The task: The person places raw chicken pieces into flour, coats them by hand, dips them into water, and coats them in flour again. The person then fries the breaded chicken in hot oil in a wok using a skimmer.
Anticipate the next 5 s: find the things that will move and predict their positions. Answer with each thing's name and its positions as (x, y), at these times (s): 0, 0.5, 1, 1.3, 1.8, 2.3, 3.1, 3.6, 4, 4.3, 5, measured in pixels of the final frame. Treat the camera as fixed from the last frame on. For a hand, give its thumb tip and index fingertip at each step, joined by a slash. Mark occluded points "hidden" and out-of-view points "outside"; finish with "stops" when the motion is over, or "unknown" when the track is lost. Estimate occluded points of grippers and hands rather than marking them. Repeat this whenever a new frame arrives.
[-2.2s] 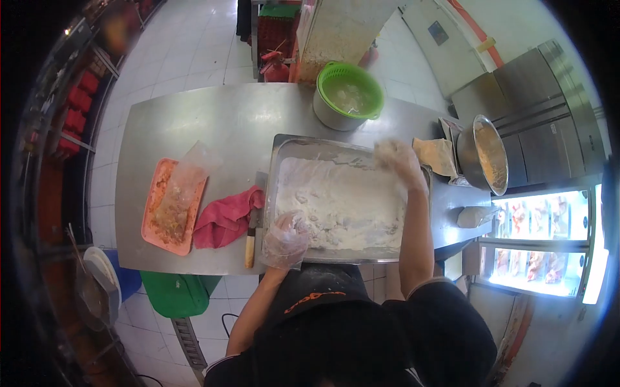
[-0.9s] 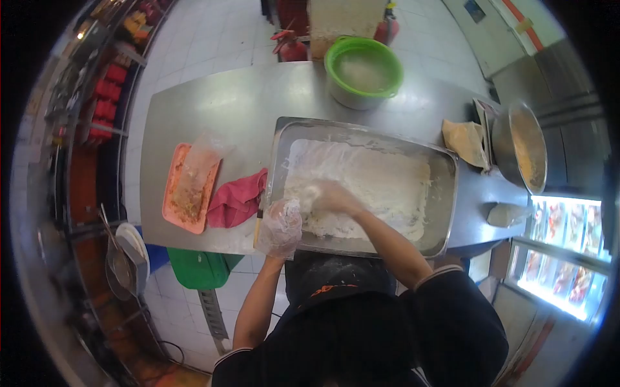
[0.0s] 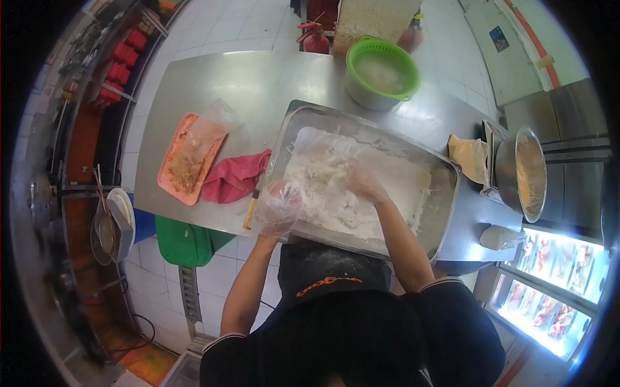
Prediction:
floured chicken pieces: hidden hidden hidden (301, 151) (357, 160) (354, 167) (378, 72) (383, 74) hidden hidden hidden
left hand: (296, 195)/(294, 187) (296, 193)/(293, 187) (296, 192)/(293, 186) (295, 194)/(293, 189) (295, 193)/(293, 189) (295, 192)/(291, 189) (293, 194)/(288, 185) (303, 205)/(300, 197) stops
right hand: (337, 178)/(333, 164) (311, 182)/(307, 169) (326, 158)/(326, 150) (304, 153)/(303, 146) (348, 163)/(356, 154) (352, 167)/(356, 163) (381, 68)/(386, 62) (371, 117)/(365, 113) (365, 119)/(366, 121) (368, 91)/(369, 92) (336, 164)/(334, 154)

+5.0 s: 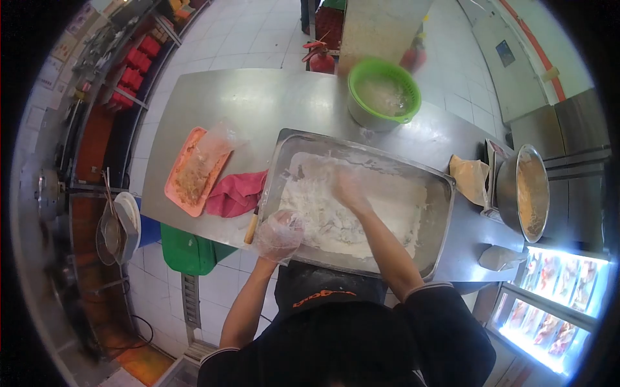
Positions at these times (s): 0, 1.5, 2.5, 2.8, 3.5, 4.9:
floured chicken pieces: hidden hidden (379, 208) (371, 194) (397, 102) hidden
right hand: (334, 185)/(334, 175) (351, 238)/(346, 230) (371, 211)/(373, 205) (363, 202)/(366, 193) (395, 104)/(397, 101) (311, 221)/(313, 205)

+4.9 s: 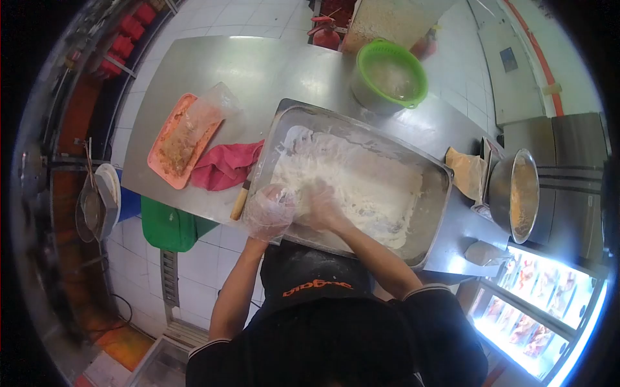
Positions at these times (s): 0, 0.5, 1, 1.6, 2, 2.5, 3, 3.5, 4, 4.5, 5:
floured chicken pieces: hidden hidden hidden hidden hidden hidden (352, 204) (374, 198) (367, 186) (393, 70) (382, 66)
right hand: (305, 199)/(309, 182) (330, 198)/(327, 188) (361, 193)/(367, 186) (332, 208)/(330, 198) (357, 199)/(360, 195) (341, 210)/(341, 198) (339, 217)/(346, 209) (369, 206)/(369, 198) (363, 189)/(365, 182) (388, 66)/(393, 63) (337, 127)/(335, 117)

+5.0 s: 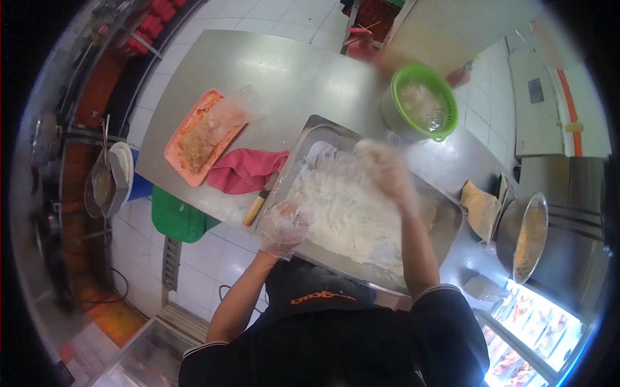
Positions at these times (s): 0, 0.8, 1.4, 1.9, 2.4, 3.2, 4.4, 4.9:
rectangular metal flour tray: (356, 208) (364, 205) (371, 207) (369, 210) stops
left hand: (304, 220)/(303, 213) (299, 210)/(297, 205) (311, 204)/(309, 200) (314, 225)/(305, 221) (317, 232)/(317, 226) (327, 229)/(321, 224) (339, 220)/(339, 217) (349, 234)/(351, 230)
right hand: (364, 156)/(363, 145) (343, 212)/(341, 201) (358, 205)/(359, 193) (388, 218)/(395, 206) (381, 210)/(382, 202) (402, 230)/(407, 223) (408, 212)/(413, 210) (357, 243)/(365, 224)

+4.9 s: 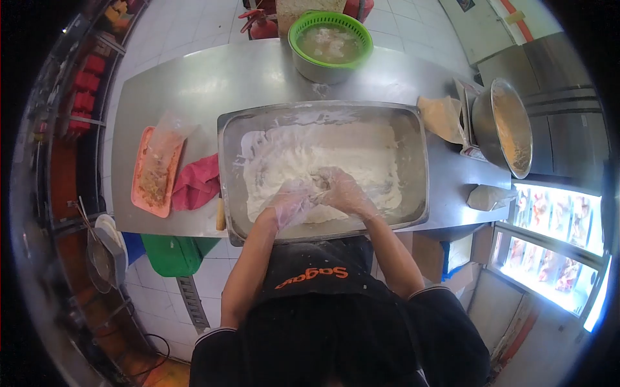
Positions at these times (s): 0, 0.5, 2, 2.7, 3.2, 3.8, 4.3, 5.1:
left hand: (308, 194)/(310, 190) (271, 184)/(273, 183) (295, 210)/(294, 208) (293, 209)/(285, 209) (314, 204)/(308, 203) (313, 196)/(311, 196) (305, 189)/(303, 188) (314, 186)/(310, 186)
right hand: (313, 197)/(315, 176) (394, 171)/(395, 166) (375, 161)/(376, 157) (339, 170)/(339, 167) (347, 180)/(350, 175) (351, 178)/(352, 171) (341, 188)/(339, 178) (342, 183)/(341, 174)

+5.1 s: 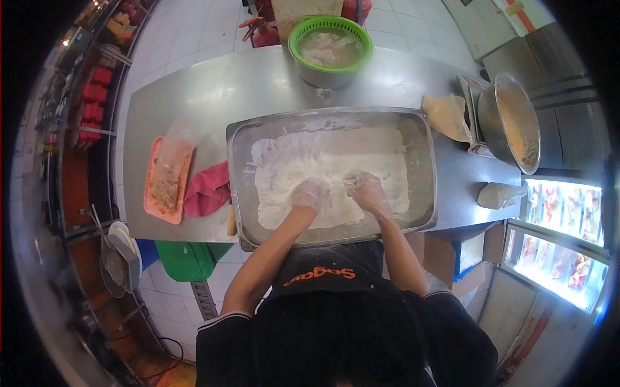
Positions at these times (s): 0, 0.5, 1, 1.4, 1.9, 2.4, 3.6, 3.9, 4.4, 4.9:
left hand: (322, 191)/(318, 191) (327, 187)/(324, 187) (321, 195)/(322, 192) (321, 196)/(321, 195) (322, 196)/(315, 192) (275, 202)/(266, 201) (311, 183)/(310, 177) (296, 205)/(292, 207) (301, 182)/(317, 186) (313, 169)/(321, 167)
right hand: (349, 187)/(348, 178) (349, 184)/(346, 176) (325, 195)/(324, 180) (327, 200)/(325, 190) (330, 201)/(330, 189) (409, 171)/(412, 168) (332, 169)/(335, 163) (349, 193)/(350, 185) (322, 183)/(316, 188) (339, 165)/(325, 159)

